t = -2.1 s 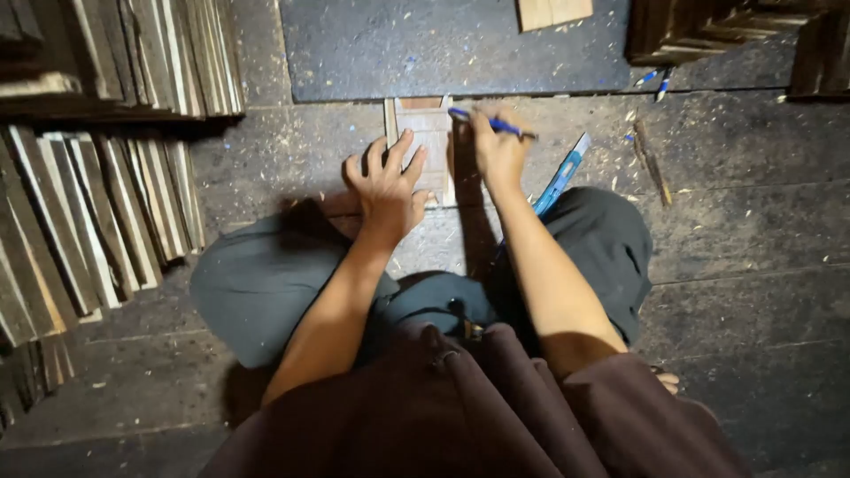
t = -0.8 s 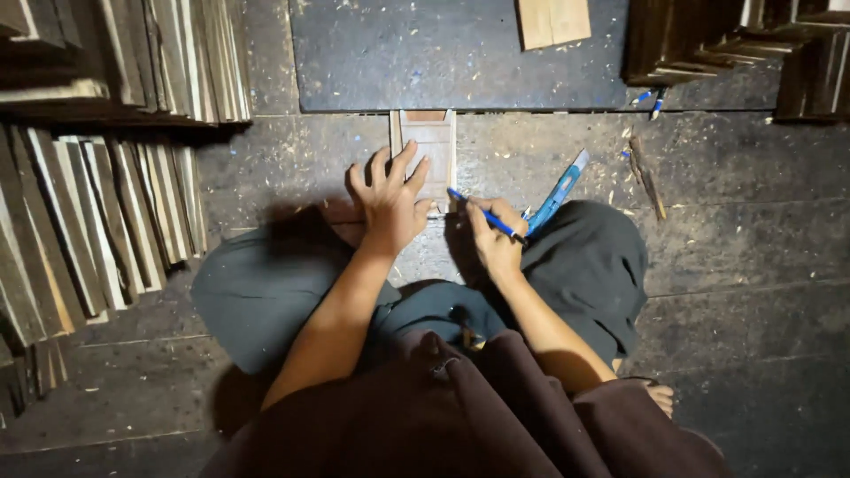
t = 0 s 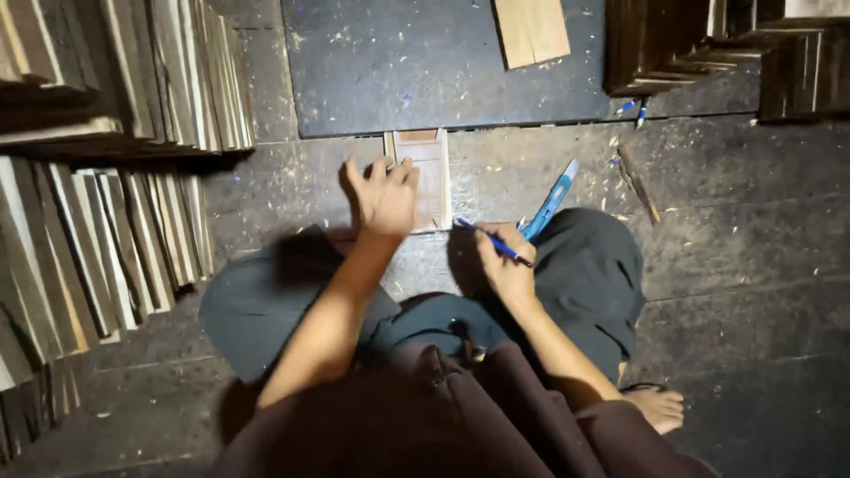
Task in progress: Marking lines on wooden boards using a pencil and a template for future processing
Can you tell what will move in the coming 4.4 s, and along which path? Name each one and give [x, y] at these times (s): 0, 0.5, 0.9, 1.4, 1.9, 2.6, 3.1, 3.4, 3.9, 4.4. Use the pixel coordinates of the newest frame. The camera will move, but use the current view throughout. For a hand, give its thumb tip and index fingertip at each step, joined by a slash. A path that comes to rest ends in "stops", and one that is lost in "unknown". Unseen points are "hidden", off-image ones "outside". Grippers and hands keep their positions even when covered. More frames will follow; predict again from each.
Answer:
blue mechanical pencil: [495, 243] [398, 195] [393, 181] hidden hidden [490, 189] [449, 143] [444, 138] [445, 105] [425, 146]
notched brown template: [421, 181] [426, 173] [427, 169] [431, 166] [429, 169] [426, 175] stops
left hand: [405, 188]/[401, 165] [419, 158]/[427, 66] [414, 145]/[427, 41] [405, 141]/[425, 40] [407, 142]/[433, 42] [416, 173]/[421, 166] [422, 214]/[421, 169] [418, 214]/[419, 172] [419, 205]/[418, 169] [422, 208]/[422, 174]
right hand: [477, 231]/[479, 232] [395, 204]/[393, 189] [394, 181]/[390, 180] [391, 197]/[387, 164] [391, 219]/[390, 181] [469, 183]/[473, 181] [429, 131]/[432, 127] [420, 130]/[423, 128] [425, 115]/[428, 117] [434, 146]/[429, 129]

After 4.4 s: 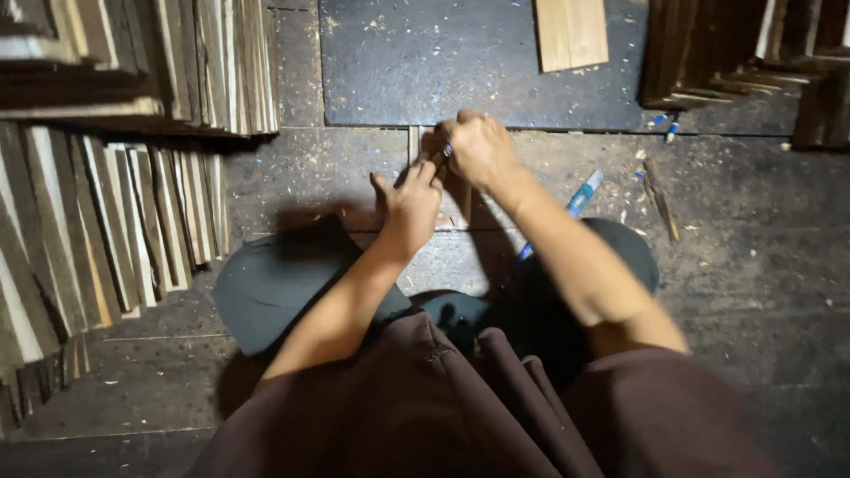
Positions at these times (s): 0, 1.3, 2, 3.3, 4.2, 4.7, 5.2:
blue mechanical pencil: [446, 153] [457, 272] [476, 271] [508, 152] [424, 235] [407, 220] [507, 222]
left hand: [438, 213]/[440, 180] [416, 206]/[443, 178] [425, 190]/[443, 180] [428, 187]/[442, 175] [433, 142]/[455, 128] [427, 120]/[494, 67] [430, 151]/[454, 134]
right hand: [456, 153]/[452, 136] [444, 264]/[440, 261] [462, 258]/[460, 257] [487, 141]/[489, 149] [423, 235]/[418, 216] [412, 197]/[410, 187] [483, 207]/[480, 210]

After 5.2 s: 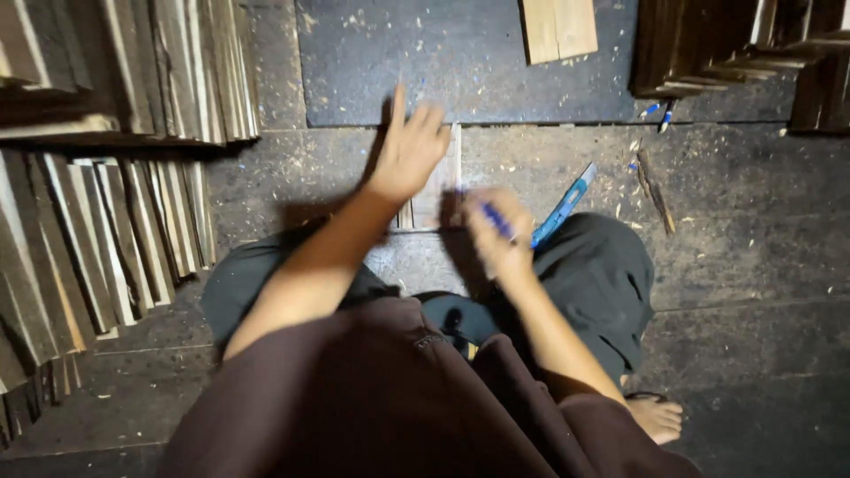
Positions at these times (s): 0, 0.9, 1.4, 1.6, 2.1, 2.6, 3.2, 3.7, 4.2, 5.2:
blue mechanical pencil: [494, 218] [464, 103] [454, 192] [442, 223] [583, 189] [588, 209] [587, 211] [618, 194] outside [724, 401]
notched brown template: [436, 181] [434, 176] [429, 173] [429, 172] [530, 213] stops
reddish wooden board with pale edges: [429, 179] [429, 179] [429, 179] [425, 175] [428, 170] [367, 266] outside hidden hidden outside
wooden board with dark red streak: hidden hidden hidden hidden hidden hidden hidden hidden outside [700, 331]
left hand: [415, 146]/[439, 128] [423, 209]/[425, 160] [410, 178]/[419, 155] [394, 197]/[394, 164] [471, 213]/[414, 168] [388, 365]/[311, 272] outside outside [399, 220]/[401, 195] [637, 333]/[632, 292]
right hand: [469, 204]/[466, 207] [443, 113]/[448, 115] [456, 199]/[461, 169] [409, 221]/[444, 177] [546, 182]/[560, 167] [554, 199]/[562, 189] [558, 181]/[580, 200] [571, 184]/[581, 174] [829, 42]/outside [675, 362]/[699, 371]

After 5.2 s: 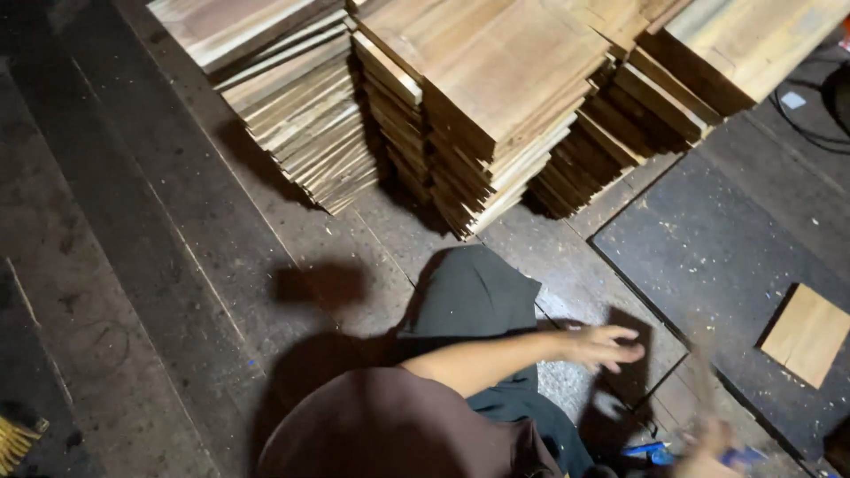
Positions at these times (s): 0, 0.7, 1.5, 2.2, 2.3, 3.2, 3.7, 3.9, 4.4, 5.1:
blue mechanical pencil: [734, 458] [525, 276] [529, 260] [509, 260] [505, 262] [507, 253] [528, 244] [532, 240] [550, 236] [490, 241]
notched brown template: [680, 392] [680, 392] [680, 392] [680, 392] [680, 392] [680, 392] [530, 228] [530, 227] [531, 232] [475, 229]
wooden board with dark red streak: [701, 378] [481, 241] [473, 271] [461, 245] [459, 237] [468, 224] stops
left hand: [635, 355]/[632, 329] [459, 259]/[448, 221] [462, 268]/[453, 272] [443, 249]/[437, 237] [441, 252]/[427, 221] [457, 283]/[458, 220] [456, 269]/[452, 216] [458, 270]/[456, 218] [473, 261]/[464, 193] [447, 242]/[443, 214]
right hand: [681, 414]/[706, 426] [491, 282]/[503, 272] [498, 252]/[511, 255] [487, 269]/[495, 260] [480, 271]/[491, 266] [491, 263]/[497, 256] [511, 259]/[528, 242] [506, 264]/[538, 240] [512, 251]/[545, 239] [461, 255]/[494, 234]

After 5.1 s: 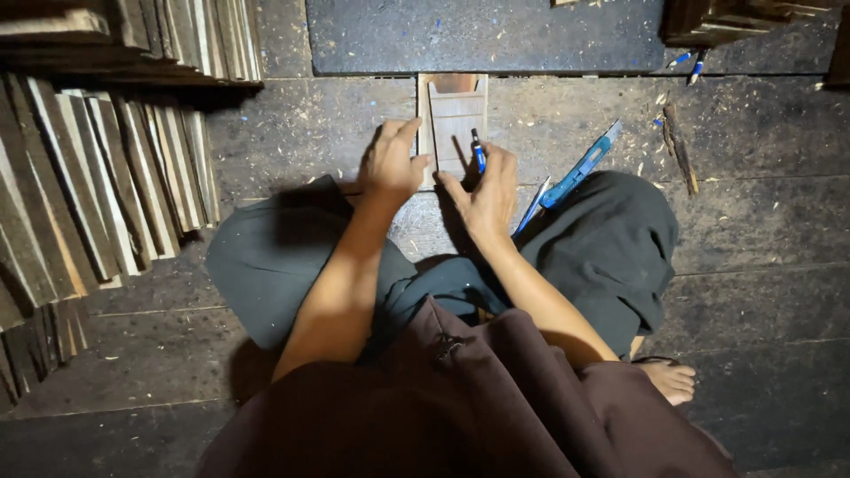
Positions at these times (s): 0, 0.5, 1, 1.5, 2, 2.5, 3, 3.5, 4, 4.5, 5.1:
blue mechanical pencil: [479, 155] [485, 166] [498, 156] [478, 152] [549, 148] [516, 134] [519, 135] [524, 139] [534, 131] [614, 118] [588, 121]
notched brown template: [460, 133] [457, 129] [455, 128] [461, 124] [512, 128] [515, 121] [516, 116] [518, 116] [515, 123] [585, 100] [561, 102]
wooden board with dark red streak: [450, 130] [451, 129] [452, 129] [451, 128] [453, 125] [454, 125] [453, 126] [452, 126] [453, 128] [464, 125] [467, 147]
left hand: [427, 156]/[418, 120] [432, 160]/[424, 115] [428, 151]/[424, 104] [413, 143]/[429, 104] [486, 165]/[439, 98] [454, 158]/[429, 104] [454, 129]/[433, 80] [453, 127]/[427, 77] [489, 173]/[439, 87] [416, 143]/[428, 95] [460, 207]/[482, 145]
right hand: [445, 177]/[483, 146] [459, 181]/[481, 160] [486, 167]/[482, 151] [451, 175]/[485, 138] [509, 165]/[539, 151] [483, 157]/[522, 131] [493, 161]/[527, 132] [498, 166]/[535, 131] [501, 166]/[540, 143] [564, 138]/[593, 122] [535, 135]/[567, 117]

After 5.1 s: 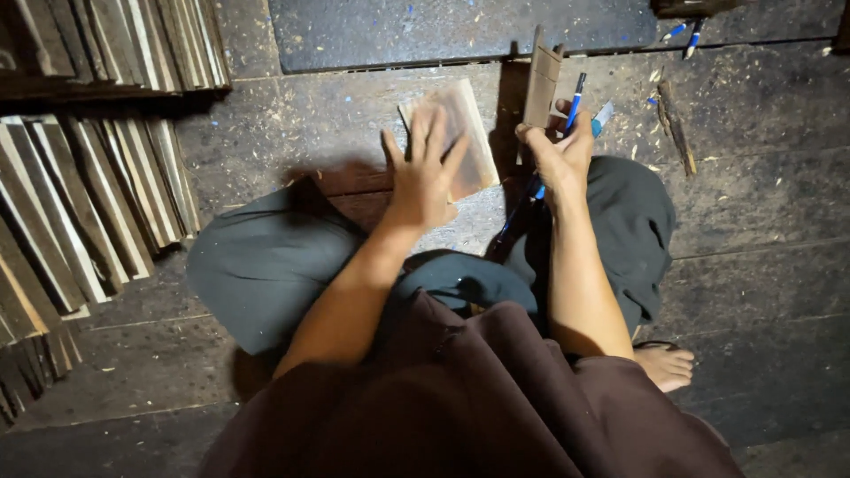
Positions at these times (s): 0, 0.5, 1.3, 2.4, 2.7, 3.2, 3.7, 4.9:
blue mechanical pencil: [574, 108] [571, 106] [466, 147] [548, 130] [487, 146] [459, 139] [520, 121] [501, 171]
notched brown template: [542, 90] [538, 85] [436, 126] [431, 124] stops
wooden board with dark red streak: [449, 141] [432, 122] stops
left hand: [445, 203]/[464, 138] [419, 189]/[442, 140] [405, 197]/[395, 119] [436, 186]/[414, 122] [435, 180]/[423, 124] [430, 177]/[428, 123] [436, 172]/[431, 123] [429, 169]/[430, 122]
right hand: [518, 125]/[553, 103] [516, 125]/[555, 99] [432, 168]/[468, 141] [520, 125]/[516, 129] [458, 155]/[474, 134] [441, 171]/[457, 129] [518, 98]/[510, 111] [483, 154]/[483, 164]

